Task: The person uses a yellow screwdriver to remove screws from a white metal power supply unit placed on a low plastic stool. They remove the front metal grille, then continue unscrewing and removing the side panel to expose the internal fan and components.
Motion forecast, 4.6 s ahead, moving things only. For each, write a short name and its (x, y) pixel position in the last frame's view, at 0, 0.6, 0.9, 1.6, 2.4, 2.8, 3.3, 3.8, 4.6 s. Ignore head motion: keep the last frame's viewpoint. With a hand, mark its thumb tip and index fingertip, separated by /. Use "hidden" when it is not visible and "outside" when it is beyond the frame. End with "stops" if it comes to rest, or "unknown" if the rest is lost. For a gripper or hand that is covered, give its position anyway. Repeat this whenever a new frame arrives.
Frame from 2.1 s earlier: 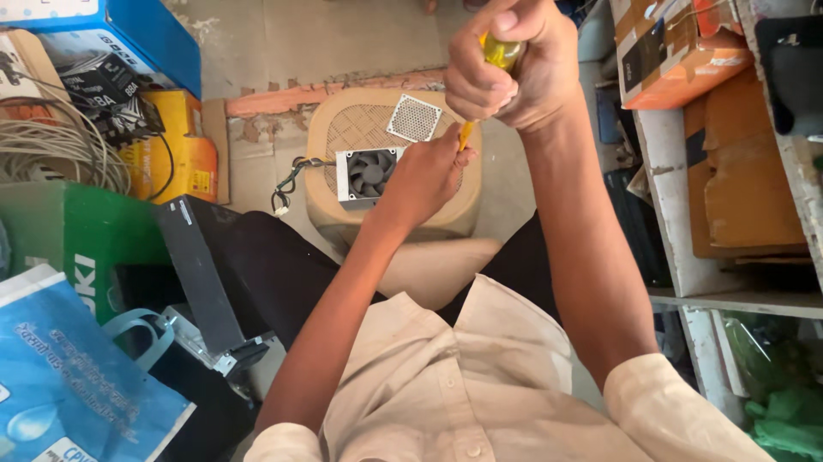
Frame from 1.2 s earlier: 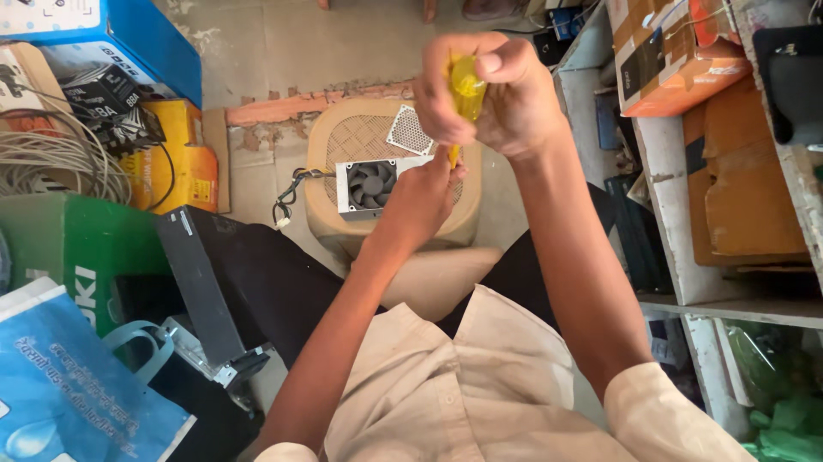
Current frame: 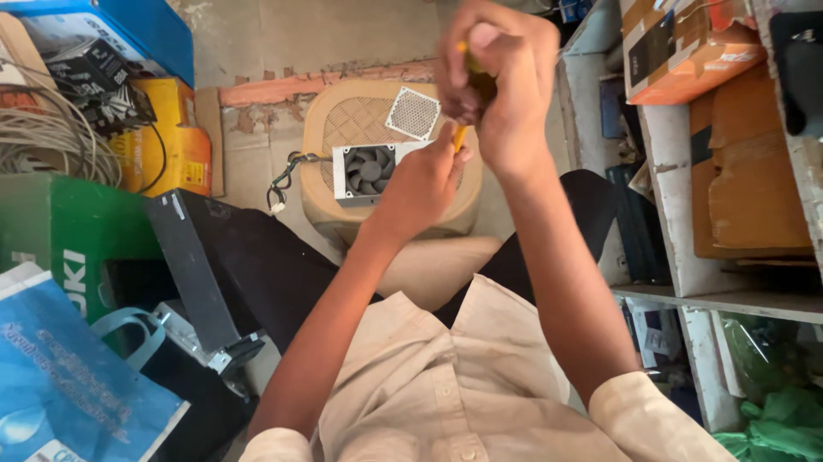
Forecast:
yellow screwdriver: (468, 108) (487, 117) (468, 121) (474, 120) (474, 105) (486, 107) (479, 112) (468, 114) (412, 98)
left hand: (469, 156)/(458, 121) (476, 160)/(464, 129) (471, 164)/(462, 140) (462, 164)/(468, 144) (467, 162)/(457, 150) (469, 162)/(454, 151) (465, 165)/(458, 145) (464, 166)/(463, 152) (447, 156)/(440, 149)
right hand: (489, 36)/(470, 92) (505, 47)/(482, 85) (485, 75)/(484, 123) (497, 34)/(493, 117) (502, 48)/(502, 98) (515, 52)/(530, 50) (536, 76)/(512, 55) (477, 90)/(514, 54) (460, 193)/(452, 172)

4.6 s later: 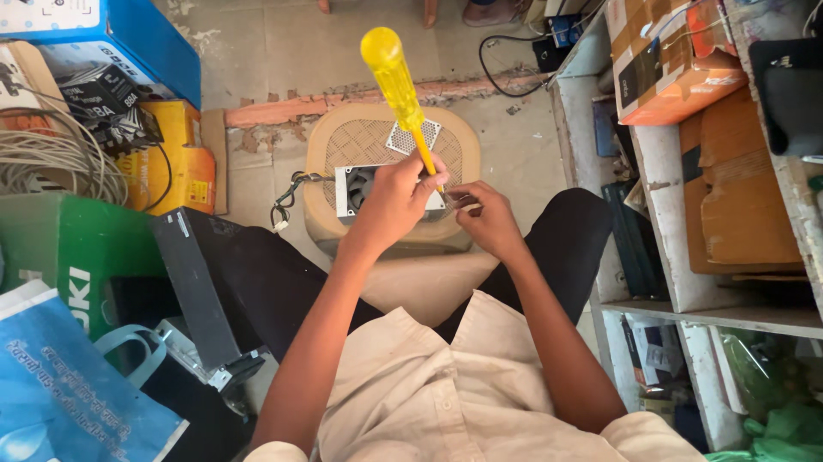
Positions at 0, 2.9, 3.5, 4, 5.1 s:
yellow screwdriver: (411, 122) (179, 271) (332, 90) (366, 65) (459, 78)
left hand: (445, 176)/(439, 170) (232, 256)/(228, 255) (395, 133)/(390, 129) (420, 121)/(410, 118) (459, 139)/(444, 115)

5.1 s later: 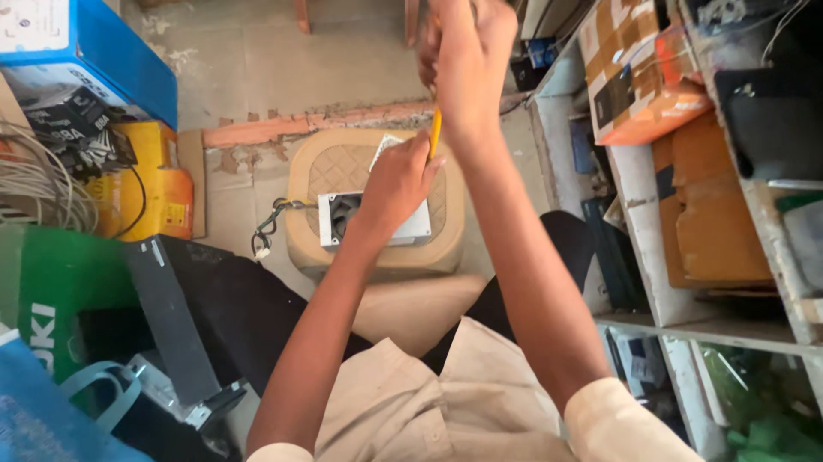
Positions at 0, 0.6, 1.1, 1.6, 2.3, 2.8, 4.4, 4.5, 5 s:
yellow screwdriver: (440, 103) (457, 110) (449, 129) (454, 102) (495, 151) (544, 158) (440, 98) (457, 93) (439, 119)
left hand: (441, 160)/(426, 137) (444, 158)/(434, 136) (444, 168)/(436, 143) (446, 157)/(436, 134) (467, 185)/(471, 168) (500, 195)/(506, 181) (446, 160)/(441, 152) (448, 159)/(442, 152) (416, 245)/(397, 186)
right hand: outside/(444, 44) outside/(469, 40) (489, 47)/(492, 94) unknown

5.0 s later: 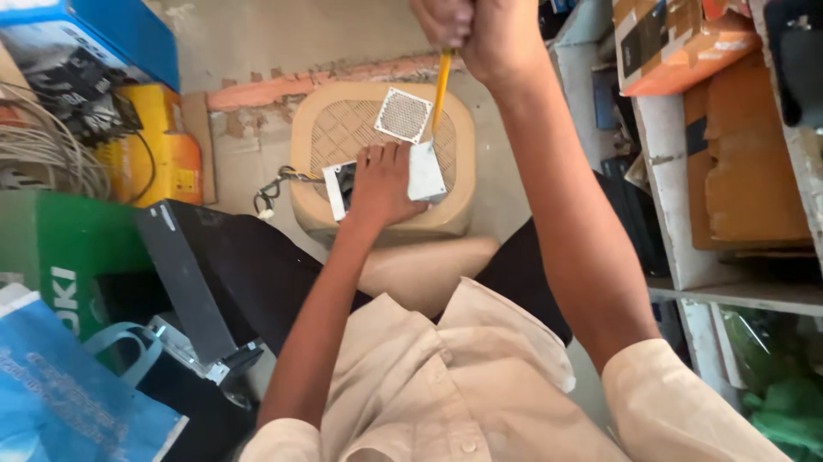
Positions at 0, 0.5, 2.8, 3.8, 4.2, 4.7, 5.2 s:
yellow screwdriver: (446, 62) (484, 50) (437, 53) (439, 56) (455, 59) (447, 66) (461, 65)
left hand: (426, 206)/(405, 143) (435, 206)/(416, 145) (444, 92)/(439, 78) (445, 87)/(440, 79) (458, 93)/(447, 80) (449, 106)/(445, 94) (447, 110)/(447, 89)
right hand: outside/(475, 25) outside/(540, 8) unknown

